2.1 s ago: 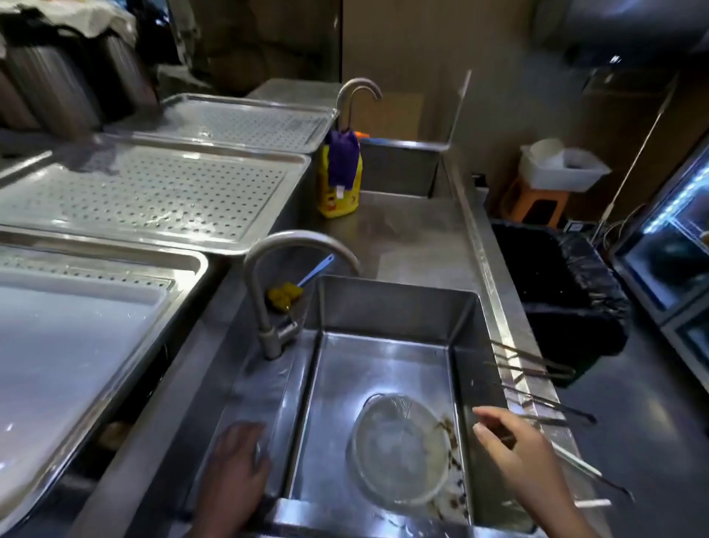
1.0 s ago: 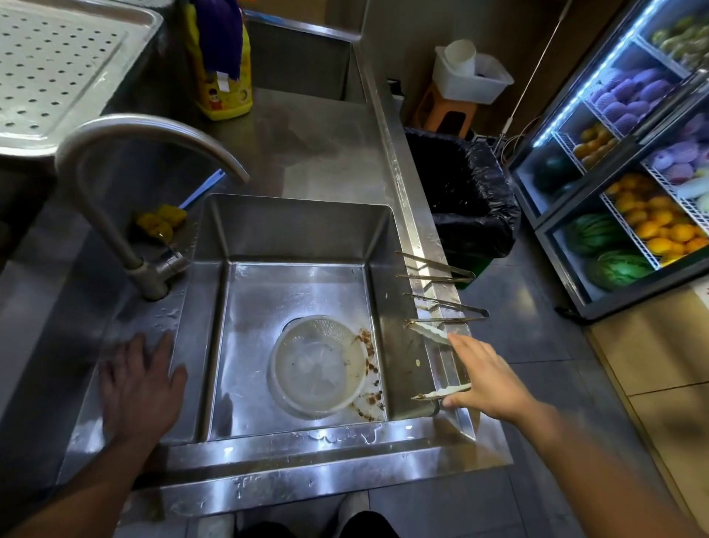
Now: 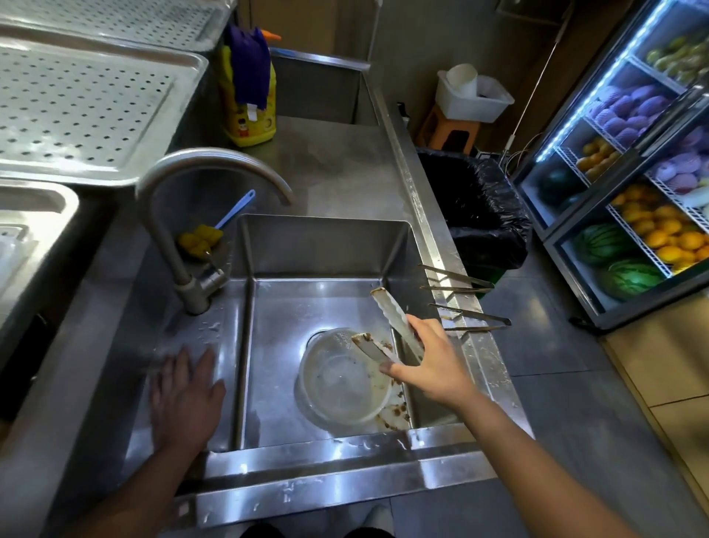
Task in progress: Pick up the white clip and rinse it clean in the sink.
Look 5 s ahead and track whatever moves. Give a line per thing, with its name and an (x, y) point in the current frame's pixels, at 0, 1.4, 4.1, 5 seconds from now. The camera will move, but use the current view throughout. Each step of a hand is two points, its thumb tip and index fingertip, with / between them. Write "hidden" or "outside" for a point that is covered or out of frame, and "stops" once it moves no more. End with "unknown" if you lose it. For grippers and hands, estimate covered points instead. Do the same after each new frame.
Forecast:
white plastic tongs: (393, 338) (183, 342) (191, 351) (249, 312)
left hand: (218, 387)/(206, 358) (205, 396)/(190, 345) (213, 418)/(205, 360) (252, 370)/(260, 320)
right hand: (377, 367)/(397, 318) (201, 256)/(201, 258) (222, 253)/(220, 258) (258, 269)/(268, 286)

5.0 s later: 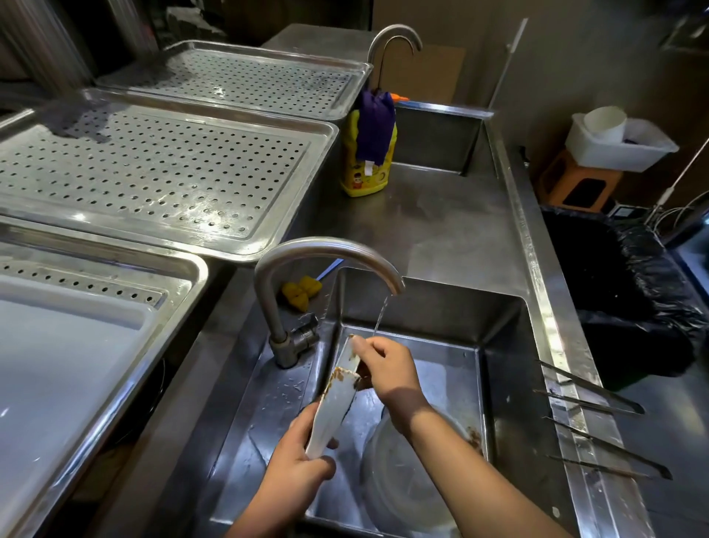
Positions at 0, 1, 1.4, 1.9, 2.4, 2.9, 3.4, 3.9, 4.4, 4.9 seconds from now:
white plastic tongs: (335, 402) (338, 380) (340, 376) (347, 369) (348, 371) (349, 369) (341, 368) (344, 356) (350, 349) (356, 375)
left hand: (327, 471)/(344, 406) (334, 434)/(342, 421) (336, 432)/(344, 418) (341, 427)/(349, 418) (353, 413)/(367, 382) (352, 417)/(360, 377) (341, 416)/(352, 385) (343, 395)/(350, 363) (364, 377)/(361, 360) (383, 388)/(371, 389)
right hand: (351, 345)/(357, 365) (364, 350)/(361, 352) (362, 347)/(362, 343) (373, 338)/(375, 340) (374, 342)/(378, 330) (367, 340)/(369, 326) (369, 332)/(359, 324) (369, 334)/(365, 314) (376, 319)/(373, 308) (372, 345)/(372, 322)

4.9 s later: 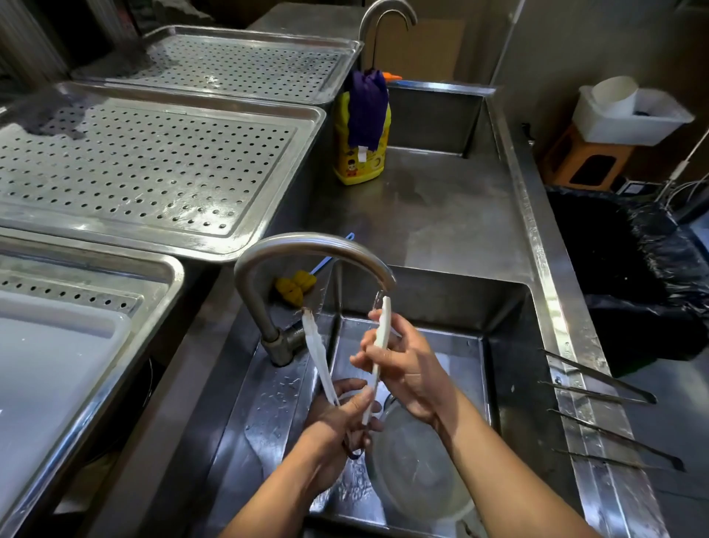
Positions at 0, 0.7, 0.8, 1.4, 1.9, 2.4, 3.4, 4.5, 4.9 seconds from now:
white plastic tongs: (349, 375) (334, 372) (338, 376) (341, 354) (338, 347) (348, 348) (345, 372) (336, 372) (335, 365)
left hand: (378, 388)/(367, 387) (353, 389)/(346, 397) (357, 393)/(346, 401) (363, 373)/(357, 386) (364, 368)/(359, 365) (372, 361)/(360, 360) (335, 416)/(359, 405) (323, 420)/(350, 410) (319, 422)/(343, 412)
right hand: (364, 344)/(365, 318) (374, 299)/(361, 306) (381, 289)/(368, 314) (372, 294)/(351, 305) (350, 313)/(346, 297) (351, 323)/(356, 325) (358, 358)/(379, 327) (361, 357)/(363, 340) (351, 378)/(354, 347)

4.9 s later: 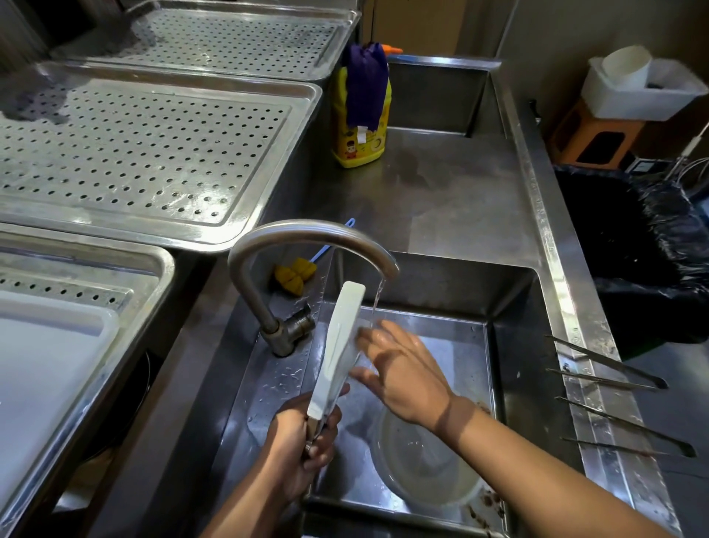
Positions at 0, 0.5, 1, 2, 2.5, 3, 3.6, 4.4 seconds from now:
white plastic tongs: (337, 357) (340, 360) (349, 358) (370, 371) (359, 366) (358, 367) (370, 353) (376, 342)
left hand: (321, 414)/(346, 405) (322, 396)/(354, 399) (352, 425)/(356, 418) (379, 401)/(371, 405) (370, 394)/(370, 394) (372, 396)/(370, 399) (387, 386)/(383, 367) (387, 393)/(382, 364)
right hand: (353, 370)/(356, 337) (376, 328)/(378, 318) (381, 325)/(370, 322) (379, 325)/(373, 310) (367, 301)/(357, 308) (365, 321)/(354, 319) (371, 288)/(352, 316) (384, 278)/(374, 302)

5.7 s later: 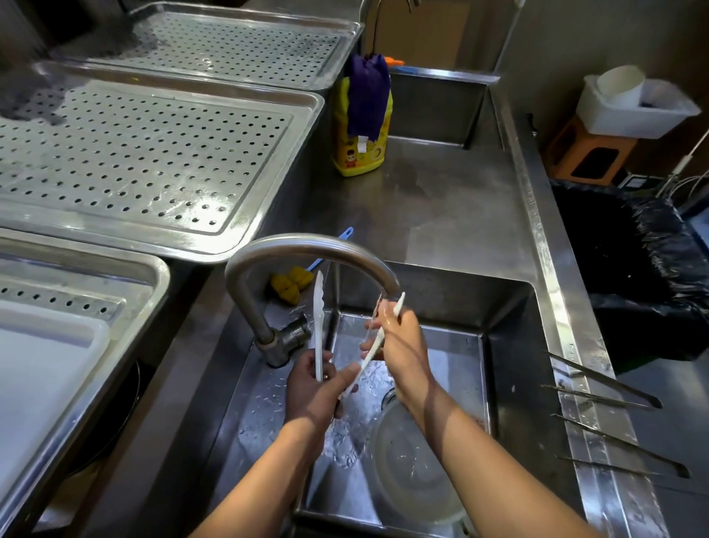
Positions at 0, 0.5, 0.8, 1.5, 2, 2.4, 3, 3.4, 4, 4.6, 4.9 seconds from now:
white plastic tongs: (346, 344) (329, 341) (335, 348) (351, 313) (393, 321) (366, 327) (384, 320) (382, 322) (404, 333) (354, 302) (337, 294)
left hand: (359, 368)/(334, 361) (337, 380)/(332, 359) (341, 392)/(340, 369) (379, 326)/(379, 336) (372, 325)/(393, 369) (344, 315)/(382, 345) (370, 316)/(388, 345) (360, 318)/(369, 338) (384, 357)/(403, 321) (376, 318)/(370, 301) (360, 305)/(365, 291)
right hand: (378, 304)/(377, 313) (352, 335)/(351, 319) (362, 317)/(356, 318) (369, 303)/(375, 290) (376, 302)/(405, 295) (368, 309)/(381, 305) (370, 284)/(377, 296) (389, 307)/(378, 299) (429, 296)/(421, 301) (377, 357)/(365, 334) (365, 326)/(358, 333)

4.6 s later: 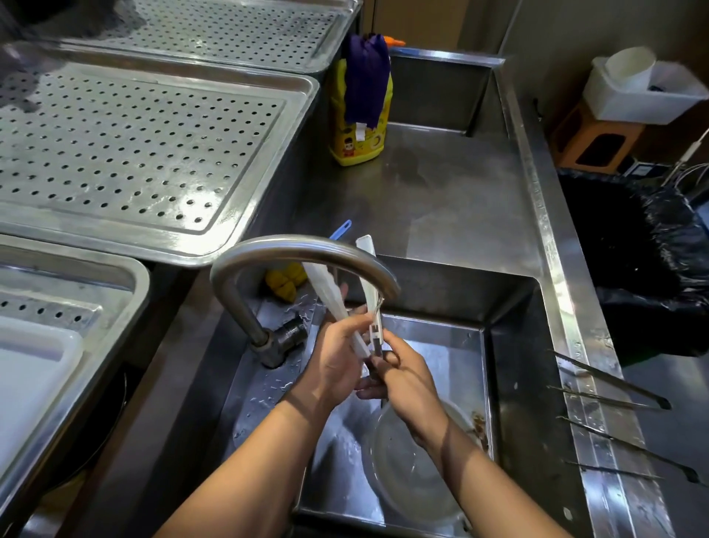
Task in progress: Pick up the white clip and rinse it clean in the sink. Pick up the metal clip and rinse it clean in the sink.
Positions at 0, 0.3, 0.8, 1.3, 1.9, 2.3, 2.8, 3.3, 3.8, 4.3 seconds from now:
white plastic tongs: (352, 302) (334, 293) (370, 351) (368, 362) (400, 432) (416, 451) (422, 458) (430, 473) stops
left hand: (376, 319)/(369, 300) (358, 307)/(363, 290) (380, 309)/(376, 310) (334, 298)/(359, 310) (300, 429)/(296, 392) (289, 422)/(285, 386) (284, 422)/(286, 385) (287, 426)/(284, 389) (289, 430)/(283, 403) (290, 427)/(283, 397)
right hand: (376, 360)/(364, 335) (364, 327)/(357, 335) (371, 385)/(381, 370) (360, 384)/(363, 370) (386, 451)/(411, 427) (401, 472)/(438, 464) (410, 478)/(441, 462) (450, 469)/(454, 448) (609, 473)/(623, 422) (596, 468)/(604, 429)

